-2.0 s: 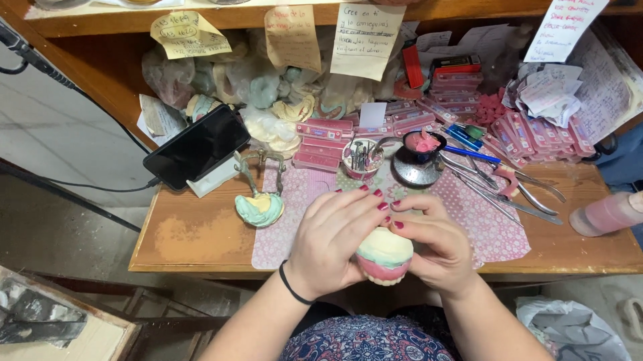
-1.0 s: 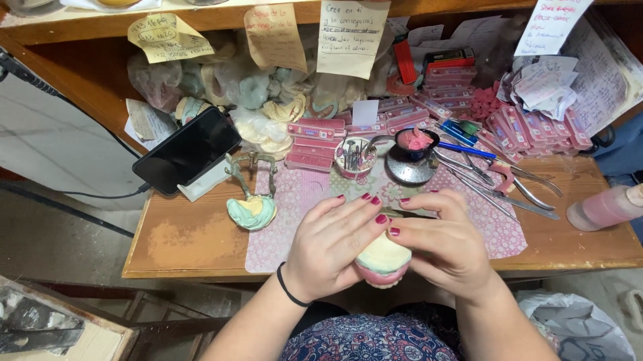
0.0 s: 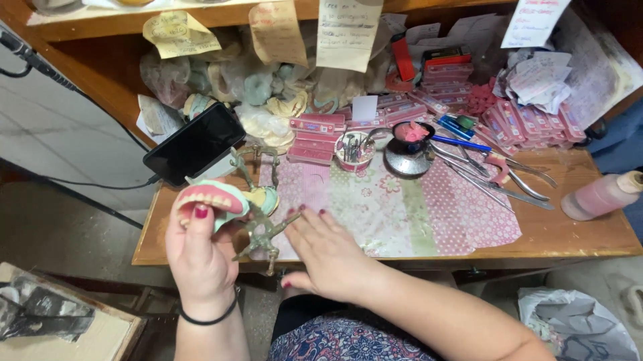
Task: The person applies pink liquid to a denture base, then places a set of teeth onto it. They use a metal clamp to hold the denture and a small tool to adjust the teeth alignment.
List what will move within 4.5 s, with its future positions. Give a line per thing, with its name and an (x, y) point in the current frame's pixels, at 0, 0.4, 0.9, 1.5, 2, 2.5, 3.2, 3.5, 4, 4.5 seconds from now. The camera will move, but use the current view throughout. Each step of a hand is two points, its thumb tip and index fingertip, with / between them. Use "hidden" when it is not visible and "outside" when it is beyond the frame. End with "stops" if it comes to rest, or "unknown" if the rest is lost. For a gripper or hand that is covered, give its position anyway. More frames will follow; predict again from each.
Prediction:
denture model on metal articulator: (221, 208) (264, 212) (355, 200) (397, 189) (385, 187) (386, 187) (383, 182) (384, 183) (386, 189) (388, 199)
thin metal wax spatula: (479, 187) (479, 187) (479, 187) (479, 187) (469, 176) (495, 185) (463, 156) (461, 156) (460, 153) (466, 151)
left hand: (205, 204)/(219, 201) (256, 207)/(262, 196) (362, 202)/(362, 182) (397, 199)/(405, 172) (386, 198)/(395, 172) (384, 200)/(396, 166) (384, 196)/(392, 165) (386, 198)/(395, 167) (387, 198)/(395, 169) (366, 201)/(394, 177)
right hand: (281, 282)/(287, 226) (387, 247)/(416, 196) (624, 287)/(614, 289) (489, 204)/(492, 196) (495, 201)/(497, 191) (489, 206)/(482, 193) (466, 150)/(456, 151) (462, 155)/(455, 151) (459, 150)/(450, 147) (466, 147)/(457, 148)

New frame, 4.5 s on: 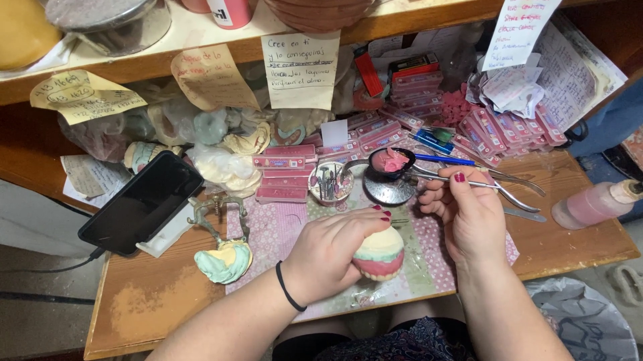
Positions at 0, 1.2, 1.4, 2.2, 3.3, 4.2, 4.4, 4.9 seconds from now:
thin metal wax spatula: (456, 182) (473, 201) (487, 212) (488, 218) (455, 185) (456, 185) (462, 186) (471, 187)
left hand: (354, 251)/(383, 225) (379, 254)/(388, 234) (365, 245)/(386, 228) (361, 245)/(382, 223) (365, 250)/(378, 224) (366, 250)/(376, 223) (362, 250)/(377, 222) (360, 249)/(377, 223)
right hand: (454, 174)/(444, 173) (483, 184)/(468, 203) (502, 199)/(480, 212) (505, 205)/(480, 216) (455, 177)/(440, 175) (457, 177)/(441, 175) (463, 177)/(447, 177) (475, 177)/(456, 178)

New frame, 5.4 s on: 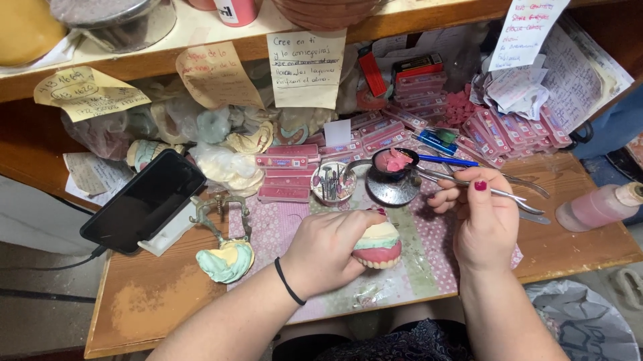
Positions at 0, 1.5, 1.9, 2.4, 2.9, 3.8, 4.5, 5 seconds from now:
thin metal wax spatula: (473, 187) (459, 183) (460, 184) (460, 184) (459, 184) (459, 184) (463, 185) (463, 188)
left hand: (364, 249)/(378, 222) (382, 253)/(377, 221) stops
right hand: (478, 177)/(460, 177) (465, 177)/(447, 176) (465, 177)/(447, 176) (464, 176)/(447, 176) (464, 176)/(447, 175) (465, 176)/(448, 176) (471, 176)/(455, 176) (470, 179)/(454, 179)

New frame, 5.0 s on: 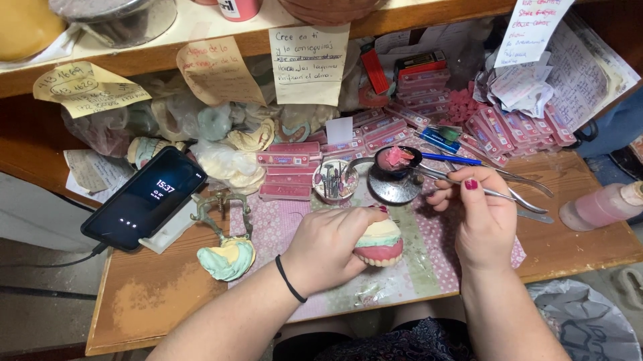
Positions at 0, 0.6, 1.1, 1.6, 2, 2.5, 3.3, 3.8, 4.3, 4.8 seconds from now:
thin metal wax spatula: (466, 187) (464, 187) (482, 196) (457, 242) (463, 240) (482, 201) (465, 180) (462, 245) (473, 257) (481, 259)
left hand: (385, 253)/(380, 219) (383, 252)/(380, 219) (359, 245)/(382, 217) (355, 244)/(381, 216) (362, 241)/(381, 216) (378, 236)/(381, 218) (382, 256)/(380, 227) (370, 250)/(380, 220) (388, 261)/(374, 218) (384, 257)/(370, 215)
right hand: (473, 178)/(457, 177) (470, 177)/(453, 177) (493, 191)/(475, 192) (478, 242)/(459, 243) (483, 240)/(468, 237) (500, 197)/(485, 196) (473, 172)/(458, 173) (489, 245)/(468, 242) (494, 261)/(476, 256) (503, 269)/(482, 259)

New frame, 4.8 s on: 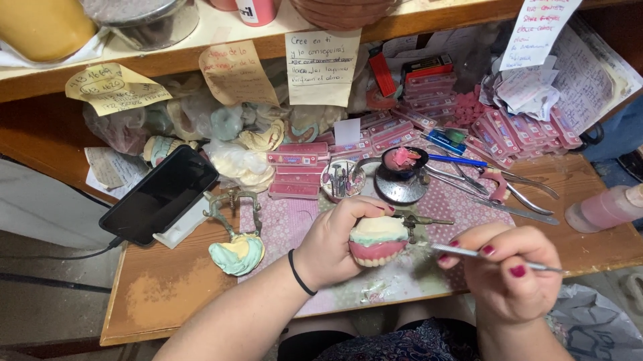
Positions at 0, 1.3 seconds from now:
denture model on metal articulator: (380, 240) (370, 253)
thin metal wax spatula: (487, 257) (501, 229)
left hand: (392, 255)/(378, 213) (390, 265)/(365, 235)
right hand: (508, 266)/(488, 257) (520, 225)/(493, 224)

